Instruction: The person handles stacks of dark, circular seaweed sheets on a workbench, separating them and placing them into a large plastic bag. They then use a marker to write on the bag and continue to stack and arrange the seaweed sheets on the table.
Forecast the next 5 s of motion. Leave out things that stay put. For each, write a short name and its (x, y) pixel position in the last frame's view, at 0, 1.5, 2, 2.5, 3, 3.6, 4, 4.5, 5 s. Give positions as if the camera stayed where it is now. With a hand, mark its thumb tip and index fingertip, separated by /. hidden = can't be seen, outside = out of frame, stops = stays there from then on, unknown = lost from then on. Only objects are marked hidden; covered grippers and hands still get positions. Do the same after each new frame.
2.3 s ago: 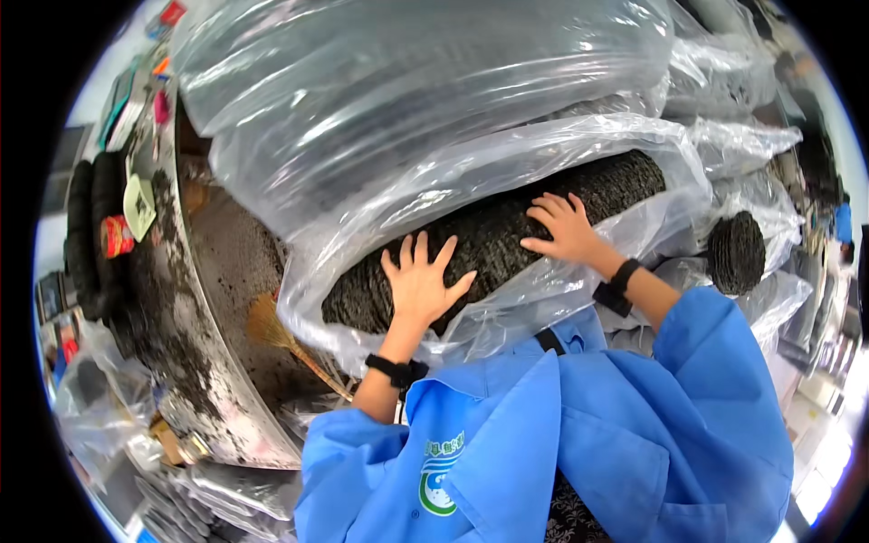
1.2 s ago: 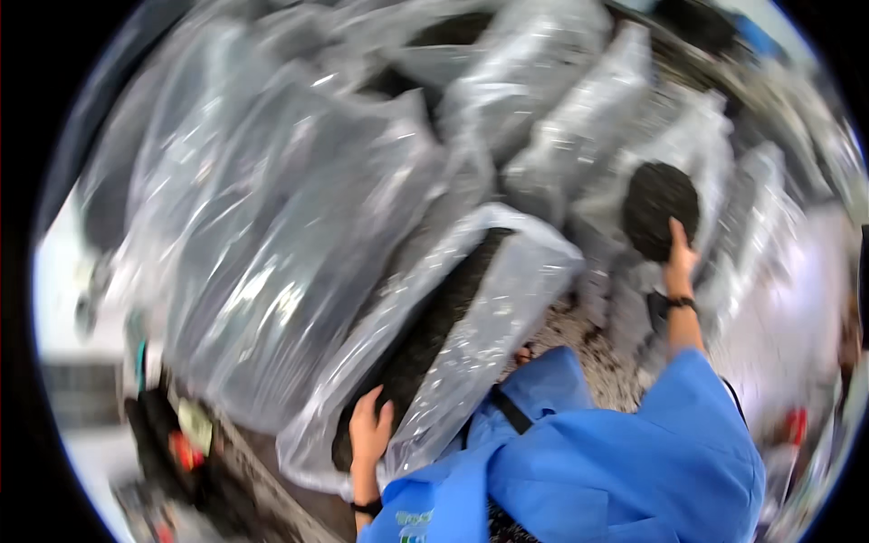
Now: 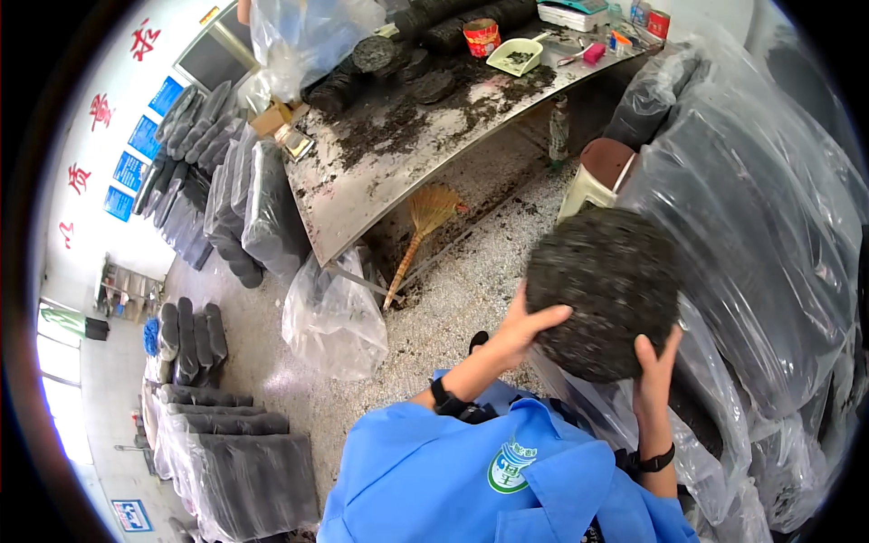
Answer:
short stack of round seaweed sheets: (602, 293) (330, 197) (330, 197) (330, 197) (330, 197) (330, 197) hidden hidden hidden
large clear plastic bag of seaweed: (665, 414) (622, 363) (569, 417) (527, 422) (473, 427) (486, 407) (493, 412) (517, 412) (529, 411)
left hand: (560, 306)/(547, 273) (550, 291)/(580, 234) (509, 309)/(501, 316) (457, 272)/(464, 271) (369, 394)/(358, 384) (370, 401)/(377, 399) (472, 370)/(474, 365) (545, 356)/(552, 347) (550, 349)/(552, 342)
right hand: (637, 338)/(665, 309) (699, 418)/(737, 392) (660, 509)/(664, 498) outside (464, 533)/(468, 529) (445, 510)/(451, 511) (477, 458)/(493, 465) (472, 451)/(491, 460) (466, 453)/(482, 461)

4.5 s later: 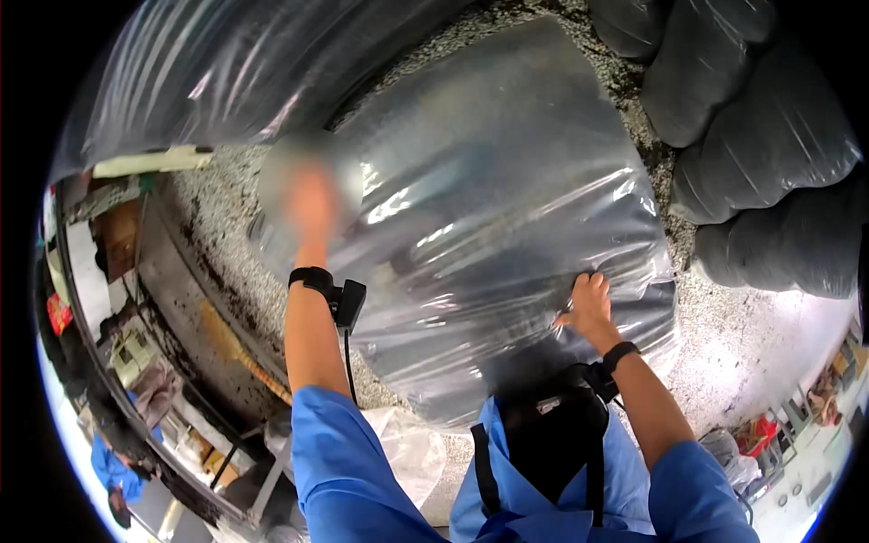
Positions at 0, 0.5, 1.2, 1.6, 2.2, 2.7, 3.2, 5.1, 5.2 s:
large clear plastic bag of seaweed: (475, 224) (482, 202) (480, 213) (509, 226) (490, 263) (499, 280) (526, 312) hidden hidden
left hand: (325, 173)/(310, 160) (325, 160)/(322, 155) (403, 228)/(381, 210) (409, 224)/(388, 208) (569, 327)/(569, 300) (476, 427)/(450, 414) (426, 501)/(419, 493) (79, 392)/(82, 386) (84, 398)/(87, 391)
right hand: (557, 323)/(582, 284) (559, 334)/(583, 300) (555, 323)/(576, 287) (548, 317)/(565, 281) (644, 328)/(666, 310) (665, 331)/(672, 316) (748, 366)/(744, 367) unknown

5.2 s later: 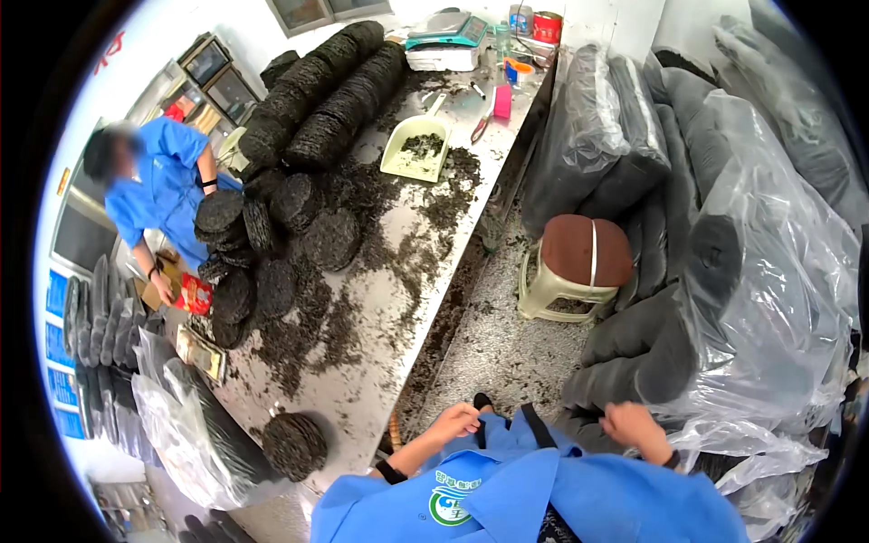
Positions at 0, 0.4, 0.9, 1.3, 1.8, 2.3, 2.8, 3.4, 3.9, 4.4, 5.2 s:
white marker pen: (478, 88) (478, 88) (476, 89) (475, 89) (449, 377) (576, 423) (584, 442) (594, 434) (587, 438) (594, 431) (584, 434)
black marker cap: hidden hidden hidden hidden (474, 399) (577, 448) (648, 474) stops
left hand: (476, 417)/(478, 415) (402, 378)/(406, 377) (426, 322)/(428, 328) (430, 285)/(425, 288) (474, 393)/(472, 406) (598, 442)/(614, 436) (639, 483)/(645, 475) (641, 485)/(648, 473) stops
right hand: (604, 423)/(614, 417) (505, 206)/(507, 202) (489, 113)/(490, 109) (466, 90)/(467, 87) (437, 385)/(434, 372) (563, 447)/(558, 440) (579, 450)/(581, 452) (590, 442)/(592, 444) (582, 446)/(584, 448) (590, 439)/(591, 440) (579, 440)/(581, 441)

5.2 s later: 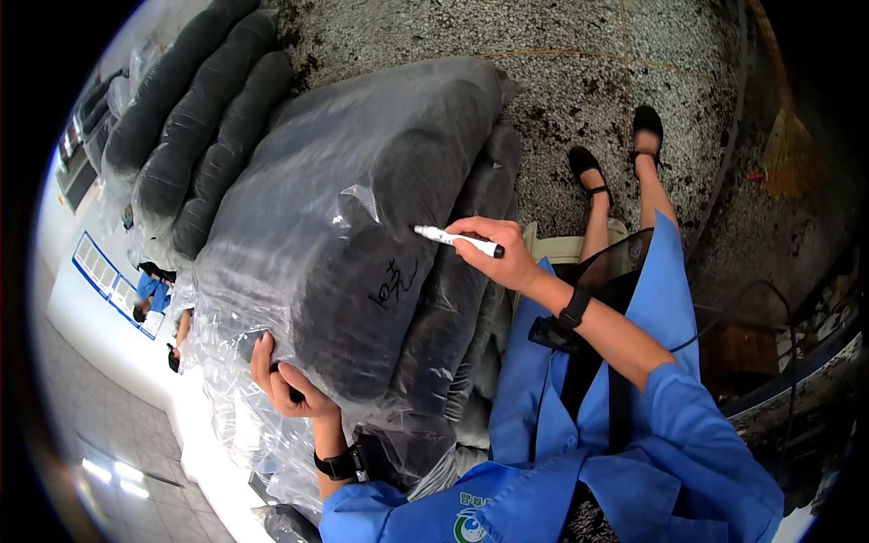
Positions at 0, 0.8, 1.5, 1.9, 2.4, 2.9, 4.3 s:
large clear plastic bag of seaweed: (346, 244) (346, 244) (346, 244) (346, 244) (346, 244) (280, 283) (220, 257)
white marker pen: (459, 240) (471, 219) (469, 240) (477, 221) (543, 112) hidden (142, 259)
left hand: (279, 366)/(296, 371) (280, 369)/(298, 371) (280, 370)/(290, 360) (283, 367)/(297, 367) (324, 339)/(309, 328) (196, 307)/(208, 332) (170, 469)/(179, 487)
right hand: (461, 244)/(455, 235) (470, 221)/(464, 213) (469, 242)/(463, 234) (477, 221)/(474, 214) (534, 122)/(534, 110) unknown

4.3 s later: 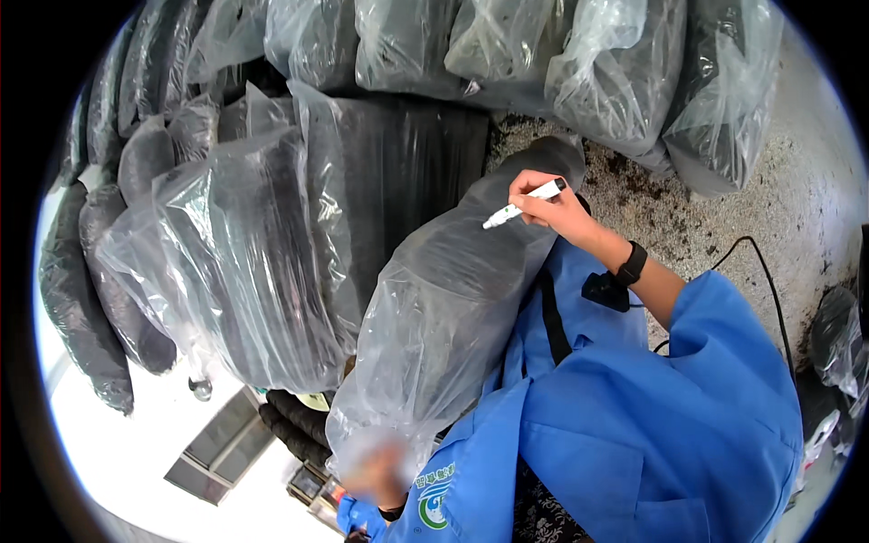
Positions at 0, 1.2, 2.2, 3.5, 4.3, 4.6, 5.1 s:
large clear plastic bag of seaweed: (448, 292) (440, 303) (440, 292) (435, 295) (415, 227) stops
white marker pen: (524, 204) (509, 217) (526, 200) (526, 197) (553, 191) (432, 327) (398, 446)
black marker cap: hidden (351, 525) hidden (330, 475) (293, 278) (387, 340) hidden
left hand: (387, 443)/(373, 448) (381, 467)/(363, 453) (363, 462)/(346, 451) (346, 443)/(336, 437) (305, 246)/(304, 273) (386, 320)/(385, 340) (402, 437)/(402, 444)
right hand: (514, 202)/(516, 206) (500, 217)/(500, 221) (516, 199)/(516, 202) (519, 197)/(517, 201) (547, 182)/(540, 190) (425, 323)/(427, 320) (393, 447)/(397, 441)

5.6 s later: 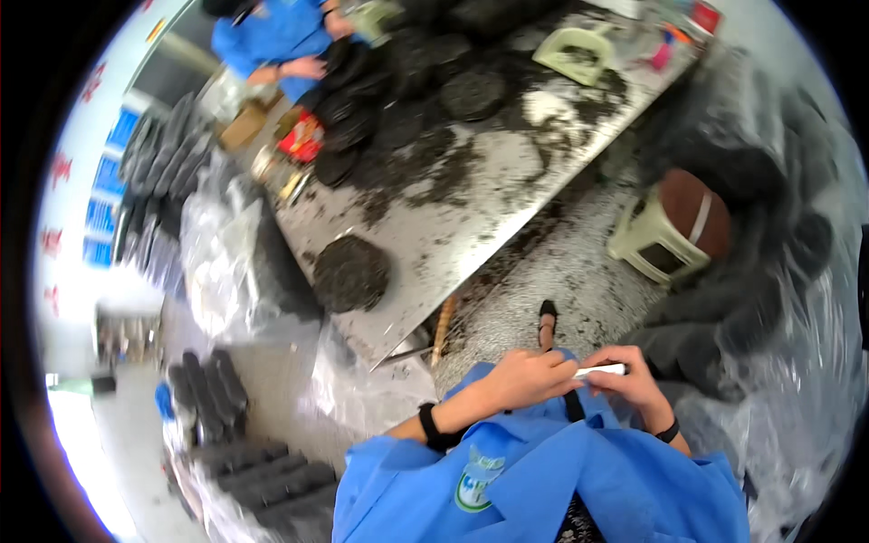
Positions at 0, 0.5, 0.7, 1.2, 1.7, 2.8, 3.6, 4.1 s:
white marker pen: (599, 371) (576, 189) (578, 135) (629, 53) hidden hidden hidden hidden
thick stack of round seaweed sheets: (342, 143) (342, 143) (342, 143) (342, 143) (342, 143) (352, 149) (342, 132) (351, 99)
stack of round seaweed sheets: hidden (414, 62) (414, 62) (414, 62) (414, 62) (419, 66) (387, 95) (387, 102)
left hand: (579, 383)/(564, 369) (554, 181)/(556, 180) (554, 132)/(557, 127) (533, 115)/(521, 109) (513, 120)/(502, 122) (337, 176)/(325, 201) (363, 145)/(341, 160) (387, 115)/(356, 130)
right hand: (592, 375)/(586, 368) (563, 198)/(569, 201) (563, 138)/(569, 144) (626, 47)/(624, 53) (619, 75)/(618, 76) (422, 59)/(441, 37) (399, 96)/(381, 69) (402, 103)/(399, 75)

